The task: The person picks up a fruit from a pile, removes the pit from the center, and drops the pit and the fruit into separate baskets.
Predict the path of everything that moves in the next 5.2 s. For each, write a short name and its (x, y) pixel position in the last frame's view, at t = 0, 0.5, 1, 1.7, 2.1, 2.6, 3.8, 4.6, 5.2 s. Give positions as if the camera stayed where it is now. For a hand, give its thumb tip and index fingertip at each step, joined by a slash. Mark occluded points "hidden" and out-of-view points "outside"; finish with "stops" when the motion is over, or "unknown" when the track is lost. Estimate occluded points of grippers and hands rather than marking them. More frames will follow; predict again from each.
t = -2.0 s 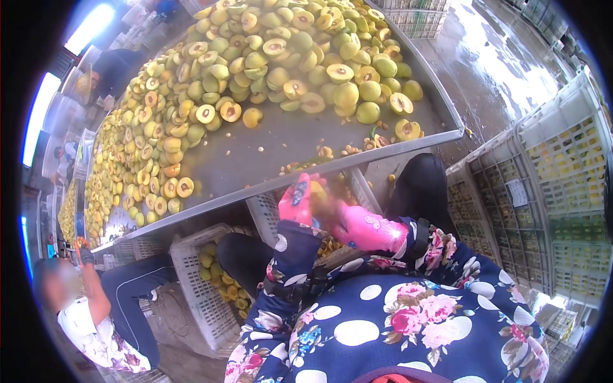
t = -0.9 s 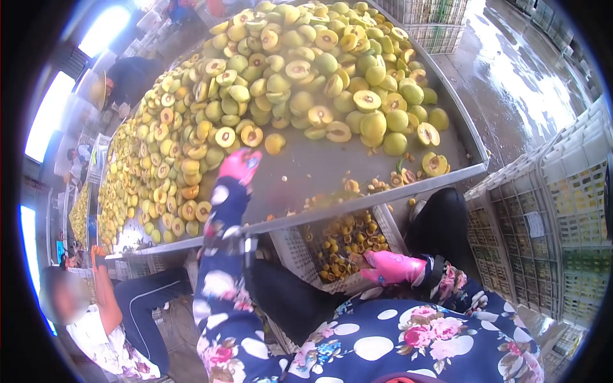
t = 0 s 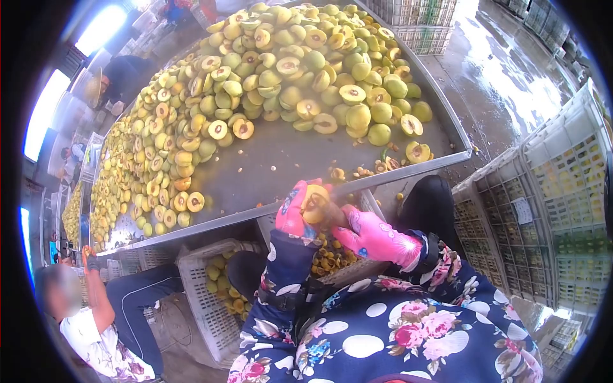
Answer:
pitting knife: (334, 214) (339, 224) (339, 233) (340, 246) (344, 227) (332, 212) (331, 246) (338, 249) (329, 224)
orange-yellow peach half: (314, 202) (326, 207) (332, 216) hidden hidden hidden hidden hidden hidden
yellow-green peach half: (243, 128) (243, 128) (243, 128) (243, 128) (248, 122) (291, 202) (319, 228) hidden hidden
yellow-green peach half: (217, 129) (217, 129) (217, 129) (217, 129) (217, 129) (217, 129) (217, 129) (217, 129) (235, 159)
left hand: (312, 195)/(315, 185) (317, 196)/(320, 190) (316, 200)/(330, 197) (212, 179)/(208, 176) (256, 125)/(249, 123) (271, 186)/(290, 181) (312, 212)/(320, 213) (199, 158)/(200, 159) (231, 153)/(237, 150)
right hand: (335, 233)/(342, 223) (343, 243)/(346, 232) (345, 250)/(346, 263) (346, 257)/(350, 249) (348, 239)/(357, 237) (331, 229)/(336, 225) (335, 262)/(339, 266) (345, 260)/(353, 253) (331, 240)/(339, 239)

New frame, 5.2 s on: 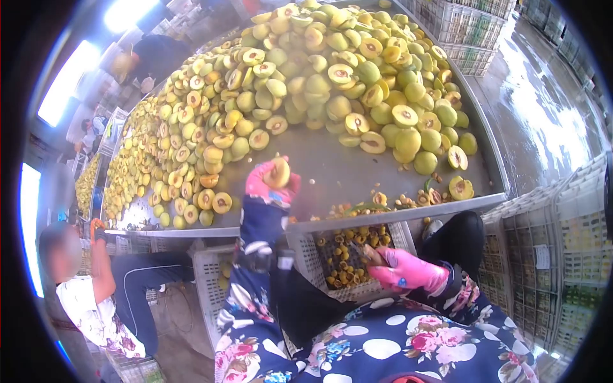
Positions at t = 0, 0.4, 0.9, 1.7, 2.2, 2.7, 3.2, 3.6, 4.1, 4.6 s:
pitting knife: (370, 255) (376, 256) (379, 263) (376, 286) (374, 275) (383, 271) (390, 268) (403, 243) (388, 260) (387, 268)
yellow-green peach half: (278, 173) (351, 240) (370, 252) (374, 272) (275, 270) hidden hidden hidden hidden hidden
yellow-green peach half: (356, 124) (356, 124) (356, 124) (356, 124) (356, 124) (356, 124) (358, 147) (370, 201) (375, 257) (380, 275)
yellow-green peach half: (350, 140) (350, 140) (350, 140) (350, 140) (350, 140) (350, 140) (342, 167) (324, 192) stops
oval peach half: (372, 143) (372, 143) (372, 143) (372, 143) (372, 143) (372, 143) (378, 161) (382, 168) stops
left hand: (274, 165)/(280, 161) (328, 220)/(351, 213) (350, 236)/(366, 230) (359, 260)/(375, 252) (254, 256)/(266, 253) (274, 150)/(284, 153) (354, 142)/(347, 131) (356, 196)/(351, 182) (348, 226)/(369, 221) (352, 242)/(369, 231)
right hand: (371, 272)/(376, 270) (375, 277)/(377, 268) (376, 284)/(379, 272) (381, 302)/(379, 311) (375, 300)/(375, 305) (383, 296)/(380, 290) (395, 278)/(399, 275) (401, 260)/(394, 256) (389, 279)/(387, 273) (388, 287)/(395, 276)

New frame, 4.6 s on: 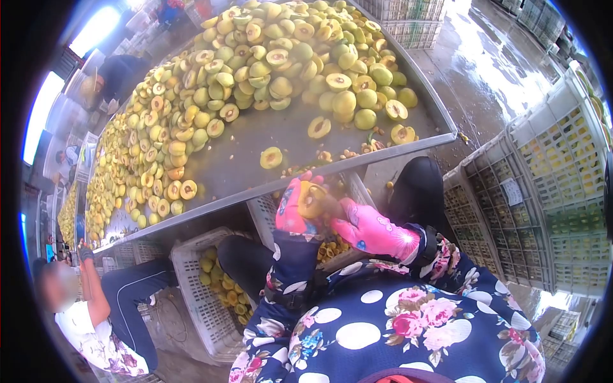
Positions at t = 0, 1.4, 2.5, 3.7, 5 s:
pitting knife: (330, 207) (331, 220) (326, 219) (342, 207) (325, 219)
yellow-green peach half: (311, 199) (320, 210) (318, 203) hidden hidden
yellow-green peach half: (271, 158) (271, 158) (271, 158) (281, 157) (312, 202)
left hand: (290, 184)/(307, 175) (312, 193)/(319, 192) (300, 189)/(310, 184) (288, 152)/(281, 147) (293, 189)/(310, 184)
right hand: (334, 225)/(342, 215) (334, 238)/(342, 240) (330, 235)/(332, 244) (340, 219)/(344, 222) (326, 234)/(328, 241)

